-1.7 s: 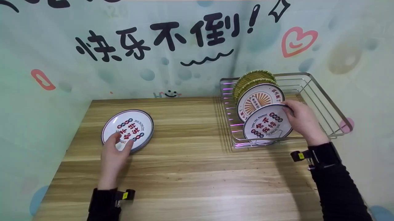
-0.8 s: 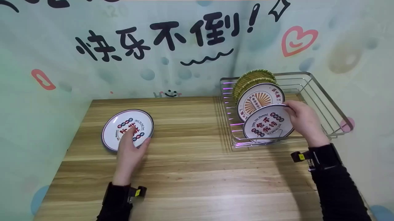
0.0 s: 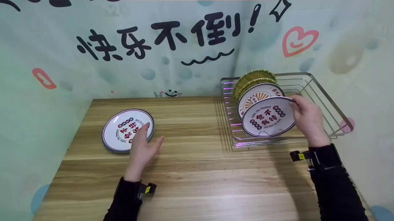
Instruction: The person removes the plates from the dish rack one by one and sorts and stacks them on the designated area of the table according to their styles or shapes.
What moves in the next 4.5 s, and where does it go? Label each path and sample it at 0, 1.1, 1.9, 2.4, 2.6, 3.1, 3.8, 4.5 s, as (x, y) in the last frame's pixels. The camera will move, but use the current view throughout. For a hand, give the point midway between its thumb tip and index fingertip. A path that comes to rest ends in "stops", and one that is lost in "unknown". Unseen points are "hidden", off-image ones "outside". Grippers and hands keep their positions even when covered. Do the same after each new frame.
white plate with red characters and red-blue circles: (268, 117) (260, 107) (250, 105) (243, 103) (240, 104) (230, 108) (224, 113) (219, 116)
left hand: (154, 126) (174, 122) (189, 119) (197, 118) (199, 117) (199, 116) (197, 116) (193, 118)
right hand: (288, 97) (284, 90) (275, 88) (269, 86) (266, 87) (256, 90) (248, 95) (243, 98)

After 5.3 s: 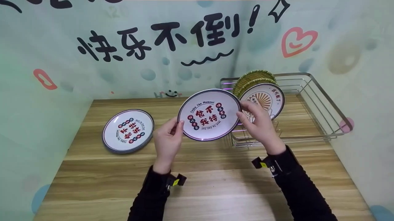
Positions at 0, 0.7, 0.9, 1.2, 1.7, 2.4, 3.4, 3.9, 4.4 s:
white plate with red characters and red-blue circles: (209, 115) (199, 113) (195, 113) (188, 115) (177, 117) (159, 122) (141, 126) (132, 127) (125, 128)
left hand: (182, 116) (173, 115) (169, 115) (163, 117) (152, 120) (136, 126) (119, 131) (112, 133) (106, 135)
right hand: (236, 104) (241, 108) (242, 109) (244, 111) (246, 112) (253, 113) (264, 109) (269, 105) (275, 99)

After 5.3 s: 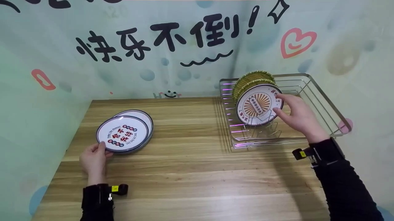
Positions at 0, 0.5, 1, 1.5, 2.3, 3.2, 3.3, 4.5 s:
left hand: (102, 138) (102, 140) (104, 136) (108, 133) (127, 135) (146, 137) (149, 136) (175, 134)
right hand: (274, 98) (273, 97) (272, 94) (269, 90) (269, 86) (266, 86) (267, 86) (270, 86)

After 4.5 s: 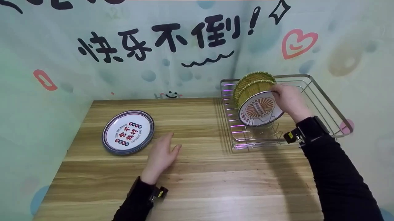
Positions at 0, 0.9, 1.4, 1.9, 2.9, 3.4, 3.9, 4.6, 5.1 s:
white plate with orange sunburst: (262, 109) (261, 108) (262, 101) (263, 94) (253, 93) (244, 100) (236, 105) (228, 111) (223, 114)
left hand: (176, 134) (184, 134) unknown
right hand: (271, 87) (271, 88) (277, 81) (280, 75) (276, 74) (268, 82) (260, 87) (251, 91) (246, 94)

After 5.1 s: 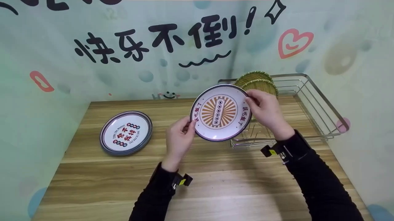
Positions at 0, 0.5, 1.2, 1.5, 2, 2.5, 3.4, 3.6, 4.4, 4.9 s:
white plate with orange sunburst: (221, 113) (216, 115) (207, 116) (202, 116) (194, 117) (185, 118) (170, 120) (165, 121) (143, 122) (131, 124)
left hand: (195, 116) (190, 117) (181, 118) (176, 118) (168, 120) (161, 121) (147, 126) (142, 126) (122, 129) (112, 132)
right hand: (243, 93) (238, 98) (236, 103) (239, 104) (240, 107) (242, 111) (250, 114) (253, 114) (262, 112) (267, 108)

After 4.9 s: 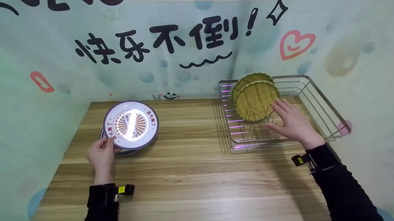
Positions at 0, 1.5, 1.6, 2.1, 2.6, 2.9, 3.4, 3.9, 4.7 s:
white plate with orange sunburst: (131, 125) (124, 134) stops
left hand: (112, 133) (103, 140) (103, 141) (100, 139) (103, 138) (106, 137) (115, 137) (122, 136) (138, 136)
right hand: (268, 110) (267, 99) (267, 99) (265, 93) (265, 87) (265, 84) (263, 83) (261, 82) (259, 84)

